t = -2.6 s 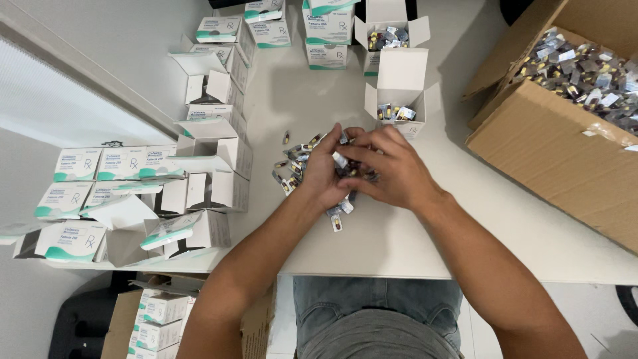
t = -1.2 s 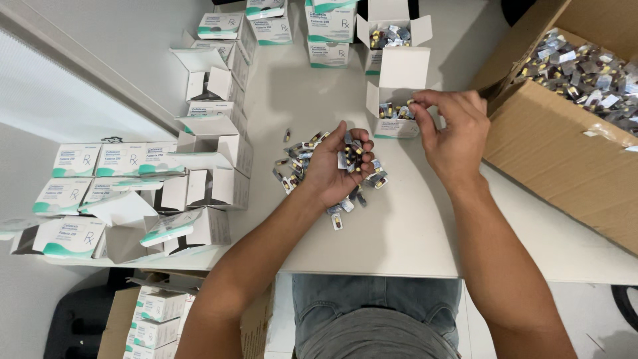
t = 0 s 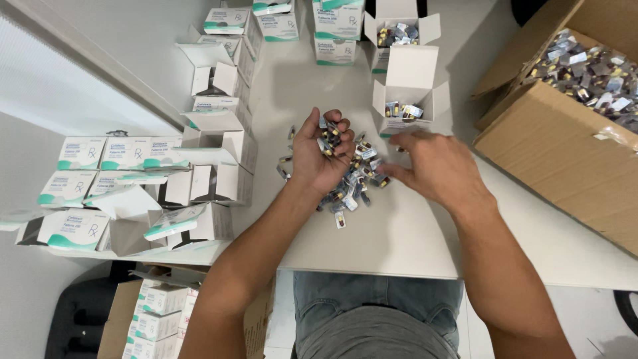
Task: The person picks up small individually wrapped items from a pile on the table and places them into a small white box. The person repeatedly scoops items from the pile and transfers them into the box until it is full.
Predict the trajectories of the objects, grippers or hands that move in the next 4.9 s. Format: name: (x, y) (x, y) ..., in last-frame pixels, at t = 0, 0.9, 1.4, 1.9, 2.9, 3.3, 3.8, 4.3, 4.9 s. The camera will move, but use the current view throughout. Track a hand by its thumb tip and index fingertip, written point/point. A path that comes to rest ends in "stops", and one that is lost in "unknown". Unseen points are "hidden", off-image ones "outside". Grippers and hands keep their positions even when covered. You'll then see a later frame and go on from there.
first handful of wrapped capsules: (330, 140) (358, 156) (360, 154) (364, 160) (364, 165) (367, 166) (361, 164) stops
blister-wrapped capsule: hidden (370, 150) (439, 101) hidden hidden hidden hidden hidden hidden
left hand: (315, 108)/(333, 119) (352, 120)/(368, 135) (356, 119)/(373, 138) (346, 121)/(375, 138) (375, 142)/(378, 149) (378, 142)/(382, 150) (355, 122)/(376, 145) (365, 133)/(374, 146) (371, 137)/(372, 152)
right hand: (382, 174)/(393, 142) (381, 149)/(375, 135) (440, 101)/(441, 87) (368, 165)/(368, 123) (436, 104)/(444, 93) (442, 97)/(447, 86) (372, 167)/(375, 134) (377, 149)/(379, 138) (439, 96)/(449, 90)

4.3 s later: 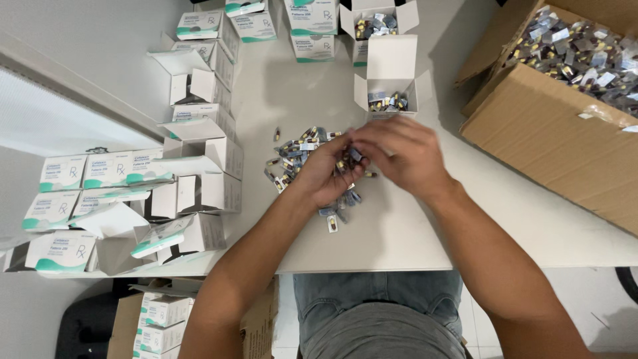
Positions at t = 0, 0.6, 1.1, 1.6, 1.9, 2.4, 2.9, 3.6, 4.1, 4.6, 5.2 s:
blister-wrapped capsule: hidden hidden hidden (351, 151) (406, 102) (419, 92) (416, 88) hidden hidden hidden hidden
blister-wrapped capsule: hidden hidden hidden hidden hidden hidden hidden hidden (351, 156) (392, 121) (400, 100)
left hand: (349, 129)/(359, 142) (355, 133)/(358, 149) (320, 114)/(371, 130) (327, 117)/(367, 135) (350, 125)/(365, 148) (349, 124)/(364, 150) (349, 124)/(363, 149) (337, 118)/(359, 142) (316, 111)/(372, 124) (327, 114)/(374, 132) (330, 114)/(376, 133)
right hand: (360, 146)/(361, 135) (418, 88)/(427, 81) (353, 176)/(344, 149) (359, 163)/(360, 147) (405, 107)/(422, 100) (418, 96)/(430, 90) (417, 96)/(427, 82) (369, 138)/(368, 121) (355, 170)/(352, 151) (385, 123)/(387, 114) (409, 102)/(410, 88)

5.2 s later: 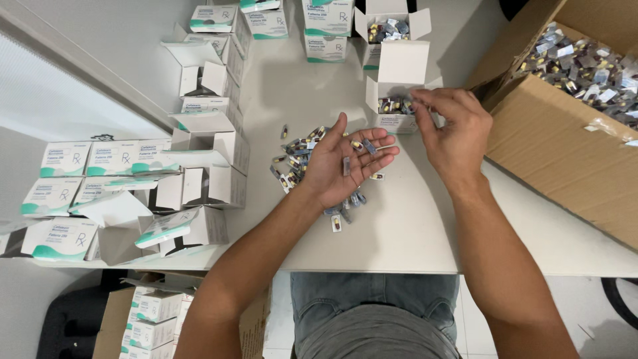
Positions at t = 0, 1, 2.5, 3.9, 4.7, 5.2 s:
blister-wrapped capsule: (346, 166) (344, 165) (349, 158) (409, 101) hidden hidden
left hand: (339, 113)/(383, 134) (336, 114)/(379, 128) (322, 109)/(374, 117) (352, 152)/(344, 137) (333, 115)/(344, 127) (332, 119)/(342, 125)
right hand: (419, 104)/(421, 90) (364, 157)/(357, 137) (351, 163)/(354, 145) (399, 115)/(408, 90) (381, 180)/(380, 162) (379, 166)/(362, 132)

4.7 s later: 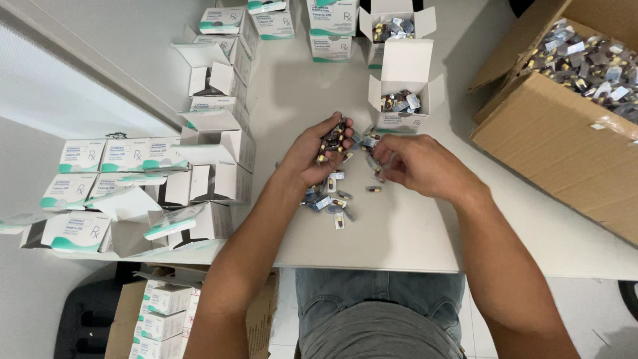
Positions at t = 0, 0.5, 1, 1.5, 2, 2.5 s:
small open white box: (403, 106) (403, 106) (403, 106) (403, 106) (415, 88) (411, 89)
second handful of wrapped capsules: (332, 143) (330, 144) (339, 148) (346, 148) (377, 104) (356, 95)
left hand: (337, 113)/(348, 126) (337, 117)/(346, 124) (344, 120)/(353, 125) (354, 118)/(361, 126) (374, 70)/(384, 75) (345, 68)/(356, 75)
right hand: (384, 178)/(383, 161) (383, 165)/(366, 130) (356, 157)/(358, 132) (346, 164)/(346, 150) (405, 84)/(420, 74) (359, 125)/(360, 99)

